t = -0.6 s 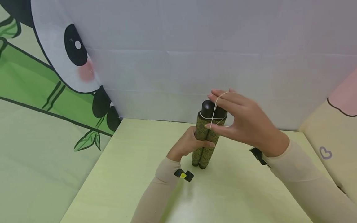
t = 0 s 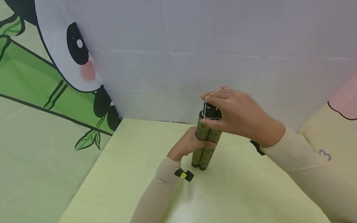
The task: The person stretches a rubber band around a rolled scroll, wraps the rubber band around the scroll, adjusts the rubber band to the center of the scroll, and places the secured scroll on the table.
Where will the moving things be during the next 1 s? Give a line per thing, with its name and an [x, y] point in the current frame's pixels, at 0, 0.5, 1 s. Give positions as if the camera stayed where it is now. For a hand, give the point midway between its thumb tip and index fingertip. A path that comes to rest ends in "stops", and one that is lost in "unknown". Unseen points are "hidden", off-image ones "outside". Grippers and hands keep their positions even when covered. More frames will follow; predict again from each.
thin white rubber band: [205, 113] [206, 105] hidden
right hand: [199, 111] [201, 104] unknown

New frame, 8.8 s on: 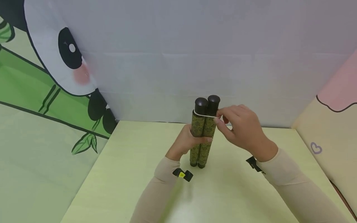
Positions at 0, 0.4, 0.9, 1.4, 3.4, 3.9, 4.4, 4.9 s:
rolled green patterned scroll with black knobs: [202, 131] [203, 129] [205, 126] [208, 121] hidden [195, 131] [197, 135] [200, 135]
thin white rubber band: [205, 116] [206, 113] [208, 111] [212, 105] [204, 117] [194, 122] [196, 125] [201, 125]
left hand: [205, 134] [206, 132] [207, 129] [211, 123] unknown
right hand: [211, 118] [217, 111] [215, 112] [215, 112] [182, 125] [187, 128] [196, 127] [206, 117]

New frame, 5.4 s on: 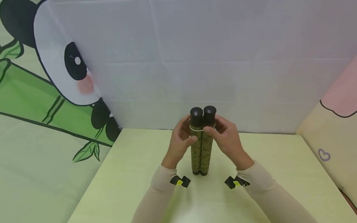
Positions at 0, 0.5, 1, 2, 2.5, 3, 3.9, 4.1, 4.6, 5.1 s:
right hand: [198, 122] [201, 120] [200, 118] [201, 123] [201, 119] [200, 124] [200, 130] [200, 129] [199, 124] [201, 129]

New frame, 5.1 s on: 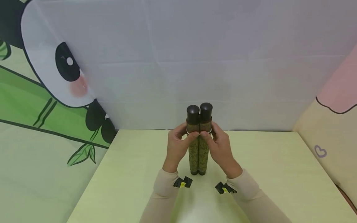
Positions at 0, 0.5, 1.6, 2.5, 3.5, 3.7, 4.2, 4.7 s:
thin white rubber band: [199, 134] [199, 138] [198, 139] [198, 141] [198, 143] [197, 141] [199, 138] [201, 137]
left hand: [192, 127] [192, 131] [191, 131] [190, 135] [189, 138] [189, 136] [192, 130] [194, 130]
right hand: [197, 127] [198, 130] [195, 129] [196, 133] [196, 135] [195, 133] [195, 130] [198, 129]

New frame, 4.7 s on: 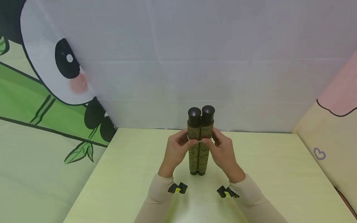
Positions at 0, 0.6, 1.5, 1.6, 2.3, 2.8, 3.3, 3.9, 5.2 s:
rolled green patterned scroll with black knobs: [200, 141] [202, 136] [205, 129] [206, 130] [204, 132] [203, 134] [201, 139] [197, 140] [202, 130]
thin white rubber band: [200, 141] [202, 138] [206, 132] [206, 132] [204, 135] [203, 135] [201, 142] [197, 144] [202, 136]
left hand: [193, 134] [194, 132] [198, 128] [198, 128] [197, 129] [196, 128] [193, 136] [189, 138] [194, 130]
right hand: [197, 133] [200, 129] [204, 125] [205, 125] [202, 127] [199, 127] [198, 134] [194, 137] [199, 130]

